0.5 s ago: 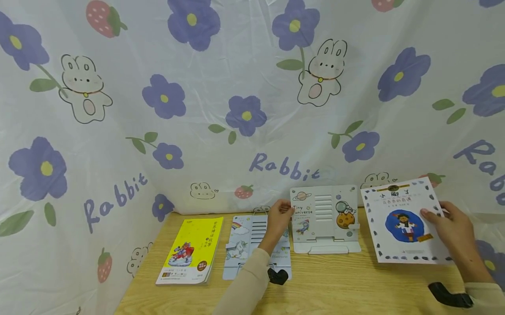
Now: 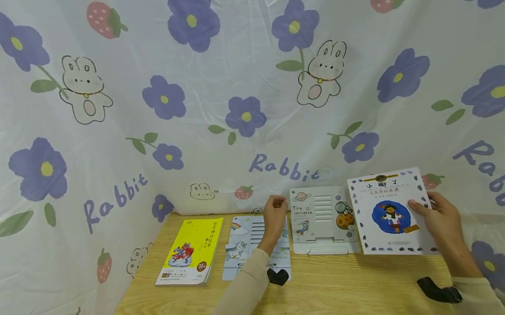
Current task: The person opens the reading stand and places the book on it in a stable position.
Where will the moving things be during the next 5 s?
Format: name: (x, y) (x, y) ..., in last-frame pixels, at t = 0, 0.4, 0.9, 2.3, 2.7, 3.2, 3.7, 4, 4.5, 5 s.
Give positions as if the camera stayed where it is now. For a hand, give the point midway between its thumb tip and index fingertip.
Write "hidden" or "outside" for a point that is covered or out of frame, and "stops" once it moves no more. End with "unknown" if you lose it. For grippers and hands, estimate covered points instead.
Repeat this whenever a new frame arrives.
white picture book with blue circle: (394, 213) (373, 205) (355, 200) (334, 199) (331, 201) (329, 203) (328, 204) (326, 207) (326, 212) (325, 215)
left hand: (279, 198) (293, 194) (309, 194) (300, 196) (298, 198) (296, 199) (296, 201) (296, 202) (294, 205) (293, 209)
right hand: (404, 195) (384, 188) (365, 184) (350, 194) (347, 195) (345, 199) (344, 199) (343, 201) (342, 204) (342, 207)

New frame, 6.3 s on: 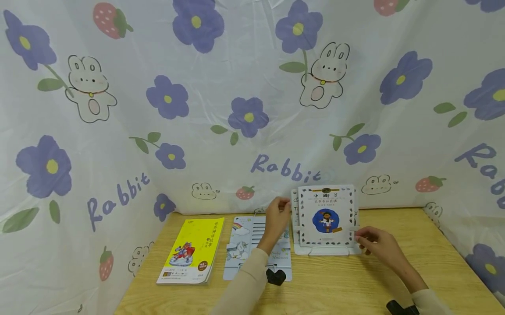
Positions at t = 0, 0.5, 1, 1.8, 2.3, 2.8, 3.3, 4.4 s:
left hand: (282, 200) (287, 203) (287, 203) (287, 202) (287, 202) (287, 202) (287, 202) (296, 202)
right hand: (345, 235) (337, 248) (337, 250) (337, 243) (336, 241) (337, 242) (337, 242) (345, 242)

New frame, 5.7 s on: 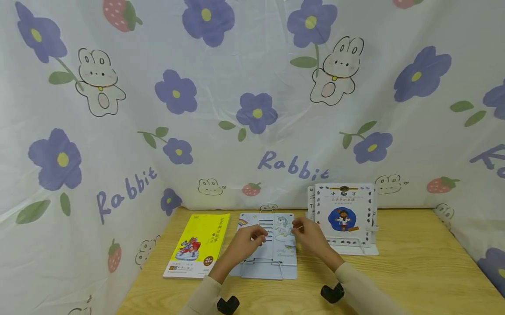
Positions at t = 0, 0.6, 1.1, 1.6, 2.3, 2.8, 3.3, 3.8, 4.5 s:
left hand: (259, 234) (256, 260) (256, 265) (254, 259) (250, 259) (251, 262) (253, 272) (249, 271) (246, 251)

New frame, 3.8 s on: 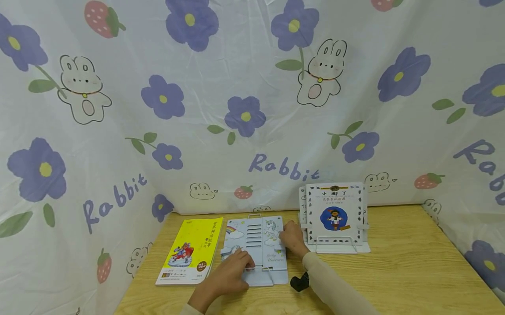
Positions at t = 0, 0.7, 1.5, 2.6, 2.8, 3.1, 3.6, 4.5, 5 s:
light blue unicorn reading stand: (253, 248) (253, 246) (253, 244) (249, 240) (249, 240) (248, 241) (246, 241) (241, 240) (240, 234)
left hand: (243, 275) (239, 254) (221, 229) (216, 223) (217, 222) (218, 219) (219, 213) (220, 205) (219, 200)
right hand: (278, 233) (277, 233) (276, 228) (274, 228) (273, 233) (269, 239) (258, 249) (235, 251) (228, 249)

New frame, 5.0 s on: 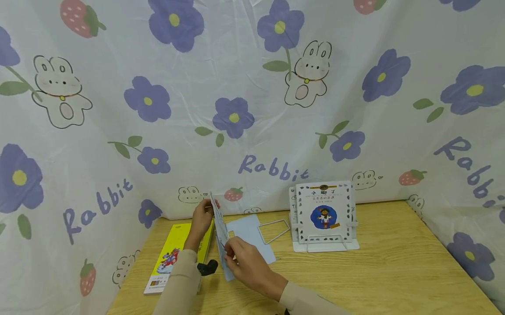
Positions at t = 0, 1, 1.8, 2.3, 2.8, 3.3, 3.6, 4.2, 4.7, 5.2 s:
light blue unicorn reading stand: (231, 237) (231, 237) (233, 240) (233, 239) (233, 240) (234, 239) (236, 239) (243, 236) (248, 232) (250, 228)
left hand: (209, 203) (203, 220) (213, 232) (212, 231) (213, 231) (216, 231) (218, 230) (231, 231) (244, 230) (253, 231)
right hand: (219, 252) (218, 250) (257, 235) (269, 236) (268, 228) (264, 230) (259, 232) (254, 237) stops

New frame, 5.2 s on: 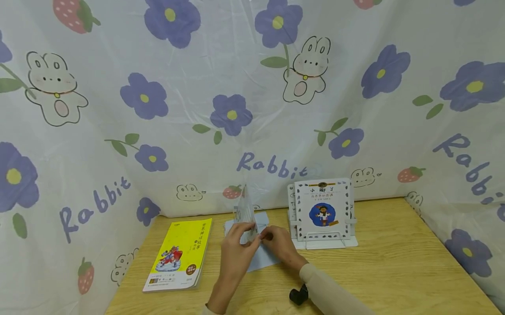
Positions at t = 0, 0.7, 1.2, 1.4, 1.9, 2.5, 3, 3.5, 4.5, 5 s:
left hand: (251, 229) (254, 229) (243, 221) (237, 214) (233, 199) (236, 194) (229, 197) (221, 203) (215, 206) (215, 206)
right hand: (254, 236) (255, 236) (254, 238) (252, 244) (246, 255) (244, 250) (255, 245) (267, 229) (269, 210) (269, 210)

